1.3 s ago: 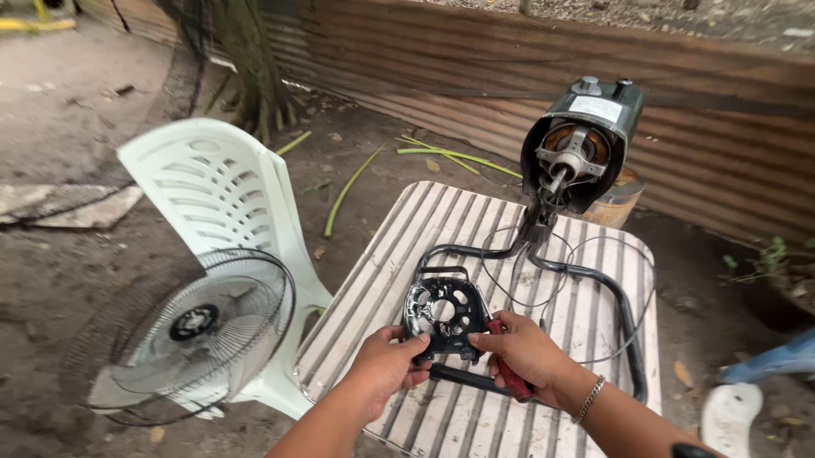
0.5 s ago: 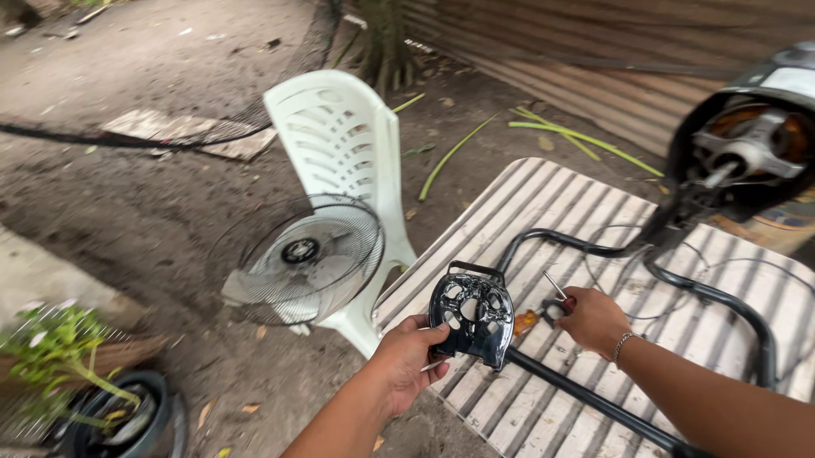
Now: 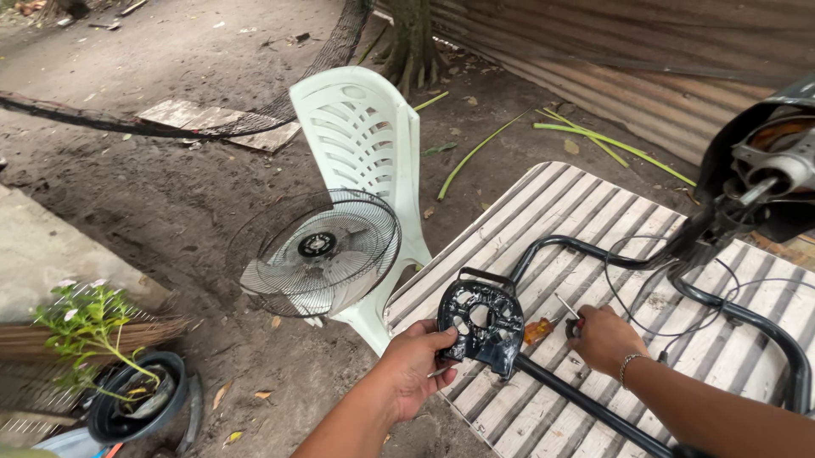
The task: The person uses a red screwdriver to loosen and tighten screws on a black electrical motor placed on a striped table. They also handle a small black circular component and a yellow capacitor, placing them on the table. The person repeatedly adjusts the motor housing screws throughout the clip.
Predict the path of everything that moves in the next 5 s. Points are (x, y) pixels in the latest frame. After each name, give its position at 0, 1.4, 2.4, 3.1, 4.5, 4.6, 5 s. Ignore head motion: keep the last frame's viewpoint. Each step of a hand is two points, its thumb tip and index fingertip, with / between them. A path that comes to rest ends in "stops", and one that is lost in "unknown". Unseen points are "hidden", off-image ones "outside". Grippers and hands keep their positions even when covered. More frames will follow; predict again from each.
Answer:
red-handled screwdriver: (577, 321) (524, 305) (363, 271) (361, 275) (398, 240) (419, 241) (545, 244)
black perforated motor cover: (480, 321) (463, 285) (318, 288) (321, 282) (328, 265) stops
small black ring nut: (574, 328) (515, 273) (378, 266) (378, 276) (371, 288) stops
left hand: (455, 329)/(454, 327) (424, 291)/(424, 284) (281, 283)/(286, 284) (296, 274)/(290, 284) (362, 256)/(357, 250) (375, 249)/(370, 241) (490, 224)/(488, 214)
right hand: (569, 344)/(583, 327) (522, 260)/(505, 276) (343, 250)/(346, 258) (338, 262)/(347, 263) (385, 228)/(389, 233) (404, 227)/(406, 230) (533, 211)/(533, 227)

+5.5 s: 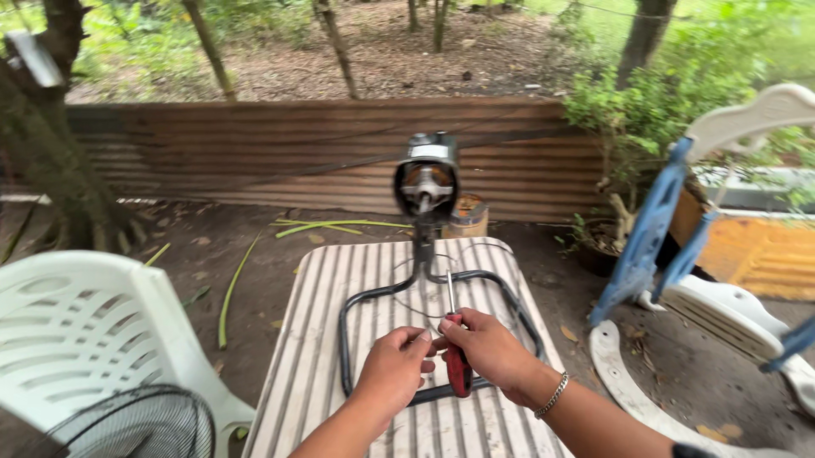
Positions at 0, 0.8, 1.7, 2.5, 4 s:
red-handled screwdriver: (456, 346) (517, 338) (533, 292) (501, 232) (460, 184)
left hand: (426, 335)/(431, 339) (446, 292)/(441, 294) (441, 242)/(434, 252) (449, 201)/(437, 193) (450, 200)/(436, 195)
right hand: (445, 323)/(440, 335) (500, 314)/(501, 338) (516, 275)/(516, 288) (502, 239)/(496, 239) (448, 182)/(449, 190)

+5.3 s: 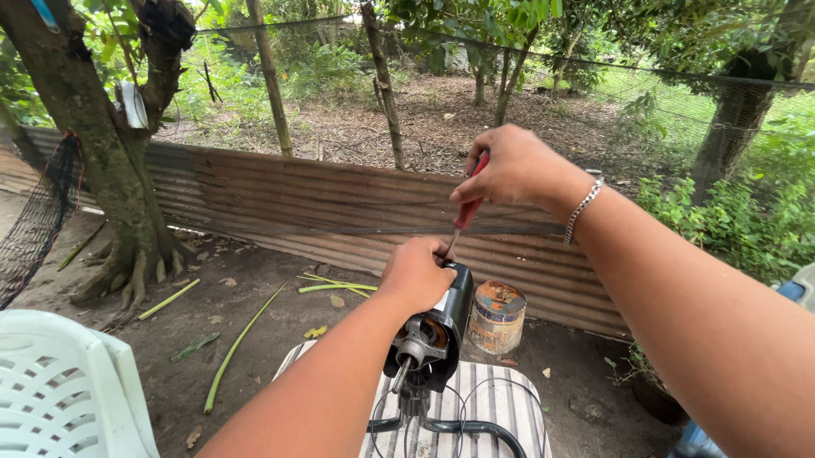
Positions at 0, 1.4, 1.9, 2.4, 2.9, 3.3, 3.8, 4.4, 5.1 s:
red-handled screwdriver: (470, 204) (468, 196) (459, 199) (444, 199) (446, 208) (442, 210) (455, 212) (461, 214) (450, 215)
left hand: (453, 272)/(450, 259) (463, 255)/(452, 244) (461, 231)/(453, 227) (458, 218)/(459, 217) (461, 230)/(453, 235) (449, 224)/(444, 235) (404, 264)/(398, 260) (410, 263)/(405, 265) (462, 232)/(458, 226)
right hand: (459, 196)/(476, 186) (456, 198)/(475, 164) (453, 168)/(453, 160) (427, 189)/(411, 174) (426, 179)/(458, 199) (426, 183)/(443, 189) (438, 206)/(435, 207) (443, 187)/(467, 197) (429, 191)/(448, 193)

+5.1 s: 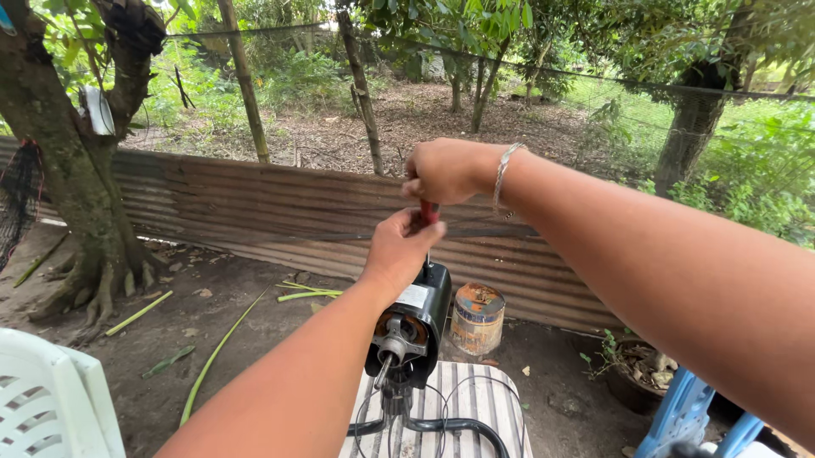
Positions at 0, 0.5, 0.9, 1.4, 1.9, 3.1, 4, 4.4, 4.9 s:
red-handled screwdriver: (429, 212) (436, 213) (426, 209) (421, 199) (430, 195) (437, 210) (427, 210) (439, 204) (433, 206)
right hand: (408, 189)/(426, 191) (415, 179)/(456, 199) (404, 190)/(409, 190) (414, 163)/(435, 165) (420, 195)/(387, 181) (406, 185)/(430, 191) (412, 193)/(443, 200) (410, 185)/(456, 196) (401, 189)/(417, 179)

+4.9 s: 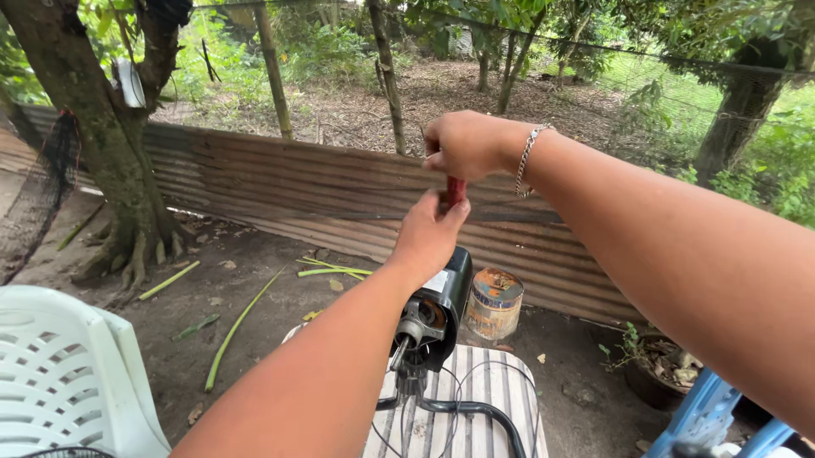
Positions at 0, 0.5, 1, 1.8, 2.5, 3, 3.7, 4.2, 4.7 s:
red-handled screwdriver: (455, 191) (449, 184) (448, 183) (447, 180) (450, 177) (454, 182) (460, 178) (455, 176) (449, 176)
right hand: (423, 173)/(439, 162) (441, 144)/(442, 125) (438, 140)/(437, 131) (443, 134)/(444, 124) (447, 130)/(446, 129) (442, 131)/(445, 131) (454, 130)/(458, 132) (450, 127)/(452, 127) (452, 126)/(439, 119)

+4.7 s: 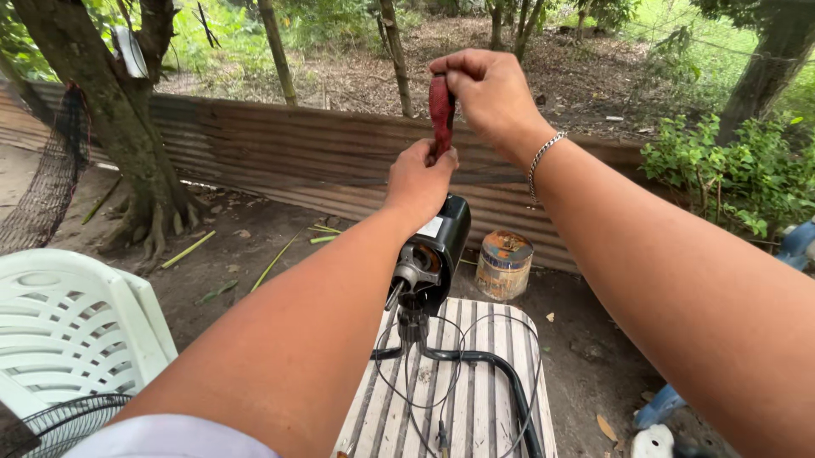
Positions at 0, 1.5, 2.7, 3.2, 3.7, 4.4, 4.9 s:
left hand: (453, 151)/(450, 155) (455, 146)/(451, 135) (458, 152)/(448, 146) (454, 152)/(446, 137) (457, 146)/(444, 147) (455, 146)/(447, 134) (458, 149)/(448, 143)
right hand: (443, 70)/(430, 63) (433, 76)/(442, 79) (446, 78)/(452, 83) (436, 84)/(437, 74) (462, 284)/(448, 252) (449, 318)/(437, 261) (443, 321)/(432, 257)

